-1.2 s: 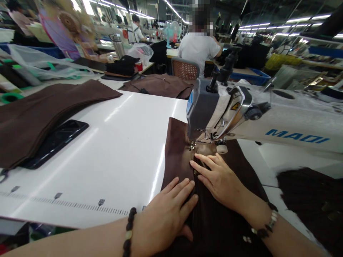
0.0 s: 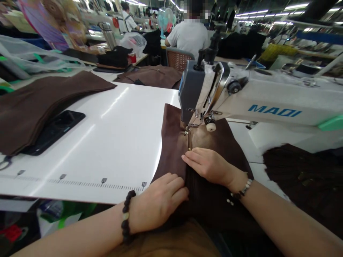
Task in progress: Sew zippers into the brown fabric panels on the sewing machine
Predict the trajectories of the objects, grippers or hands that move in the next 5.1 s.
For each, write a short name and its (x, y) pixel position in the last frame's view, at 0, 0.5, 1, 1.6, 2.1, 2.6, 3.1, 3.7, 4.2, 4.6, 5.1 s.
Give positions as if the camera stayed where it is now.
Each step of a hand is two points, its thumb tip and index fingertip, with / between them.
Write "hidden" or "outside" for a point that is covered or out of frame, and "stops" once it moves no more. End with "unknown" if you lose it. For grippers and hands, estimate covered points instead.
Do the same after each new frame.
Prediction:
left hand: (187, 196)/(186, 200) (186, 204)/(190, 198) (187, 222)/(192, 204) (186, 220)/(194, 208) (188, 207)/(192, 198) (185, 209)/(188, 202) (186, 205)/(192, 197) (186, 202)/(192, 194) (187, 201)/(192, 195) (188, 200)/(194, 195) (186, 193)/(184, 192)
right hand: (189, 163)/(183, 159) (189, 173)/(184, 169) (192, 180)/(186, 176) (197, 193)/(188, 186) (199, 192)/(187, 185) (191, 173)/(184, 168) (192, 163)/(186, 155) (192, 154)/(188, 157) (190, 154)/(191, 157) (190, 164)/(188, 163) (185, 168)/(183, 171)

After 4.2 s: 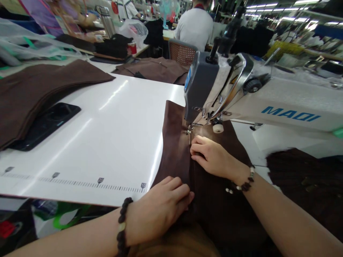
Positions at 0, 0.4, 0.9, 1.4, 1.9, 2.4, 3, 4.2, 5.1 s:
left hand: (188, 205)/(193, 198) (189, 205)/(195, 198) (187, 196)/(185, 195) (182, 187)/(179, 199) (183, 188)/(178, 202) (187, 212)/(190, 202) (186, 216)/(191, 200) (191, 193)/(190, 197) (189, 193)/(191, 200)
right hand: (192, 155)/(194, 158) (192, 166)/(190, 164) (187, 170)/(185, 173) (185, 170)/(186, 174) (187, 176)/(189, 177) (193, 182)/(191, 182) (202, 201)/(190, 197) (199, 207)/(192, 201) (193, 202)/(191, 205)

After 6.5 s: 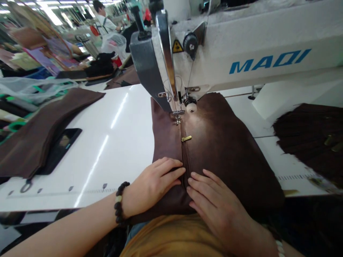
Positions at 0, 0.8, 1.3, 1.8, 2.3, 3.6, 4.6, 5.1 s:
brown fabric panel with zipper: (199, 154) (199, 158) (199, 160) (199, 161) (200, 159) (198, 161) (200, 159) (198, 157)
left hand: (181, 181)/(187, 171) (183, 207)/(187, 184) (181, 210)/(187, 191) (178, 205)/(181, 184) (141, 186)/(146, 181) (158, 182)/(161, 180) (185, 166)/(184, 167) (186, 169)/(180, 144)
right hand: (193, 201)/(184, 190) (202, 212)/(189, 203) (203, 215)/(192, 209) (205, 206)/(195, 197) (212, 203)/(194, 191) (210, 205)/(194, 194) (194, 212)/(184, 193) (197, 171)/(186, 157)

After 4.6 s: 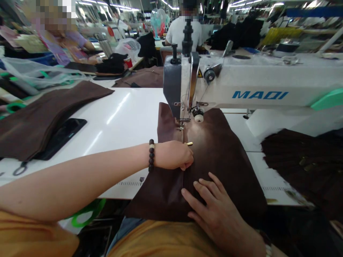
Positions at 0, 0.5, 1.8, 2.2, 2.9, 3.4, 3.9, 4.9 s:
brown fabric panel with zipper: (199, 163) (197, 160) (195, 157) (194, 154) (193, 149) (193, 146) stops
left hand: (185, 168)/(184, 169) (185, 171)/(182, 147) (185, 170)/(183, 141) (184, 165)/(183, 136) (183, 157)/(184, 142) (183, 153)/(185, 139) (183, 150)/(184, 137) (181, 159)/(184, 144)
right hand: (188, 211)/(181, 192) (196, 172)/(187, 159) (191, 157)/(183, 147) (190, 151)/(183, 143) (189, 144)/(183, 137) (186, 139)/(182, 133) (186, 138)/(181, 131) (189, 151)/(184, 138)

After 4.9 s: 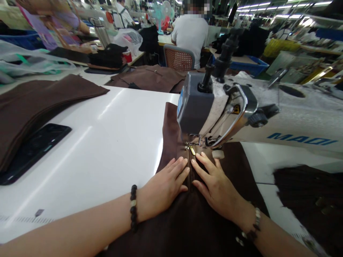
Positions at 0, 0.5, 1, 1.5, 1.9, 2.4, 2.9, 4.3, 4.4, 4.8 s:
brown fabric panel with zipper: (202, 173) (202, 170) (201, 165) (201, 166) (202, 165) (201, 161) (200, 156) (200, 152) (200, 151) (200, 148)
left hand: (186, 189)/(190, 170) (187, 179)/(192, 162) (188, 172)/(191, 157) (185, 185)/(190, 170) (186, 188)/(190, 173) (187, 192)/(189, 168) (187, 184)/(190, 162) (187, 179)/(192, 167) (187, 178)/(192, 166) (188, 176)/(191, 162)
right hand: (196, 179)/(191, 162) (195, 173)/(190, 156) (196, 167)/(190, 152) (195, 173)/(191, 155) (195, 174)/(191, 155) (195, 171)/(191, 154) (195, 164)/(191, 151) (194, 155)/(190, 150) (194, 154)/(190, 152) (195, 150)/(192, 155)

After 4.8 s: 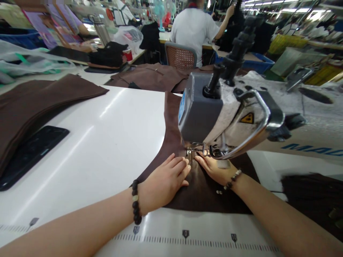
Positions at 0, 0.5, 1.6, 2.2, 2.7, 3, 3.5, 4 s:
brown fabric panel with zipper: (203, 153) (203, 153) (202, 148) (203, 146) (206, 150) (216, 175) (214, 176) (214, 174)
left hand: (189, 182)/(193, 167) (190, 182)/(193, 167) (189, 175)/(193, 163) (189, 172)/(192, 161) (183, 167)/(188, 160) (182, 169)/(183, 159) (188, 175)/(186, 158) (190, 178)/(185, 159)
right hand: (197, 155)/(194, 159) (197, 156)/(194, 157) (199, 157)/(194, 154) (199, 154)/(193, 153) (209, 156)/(210, 154) (201, 219)/(205, 193) (207, 179)/(204, 161) (200, 171)/(197, 156)

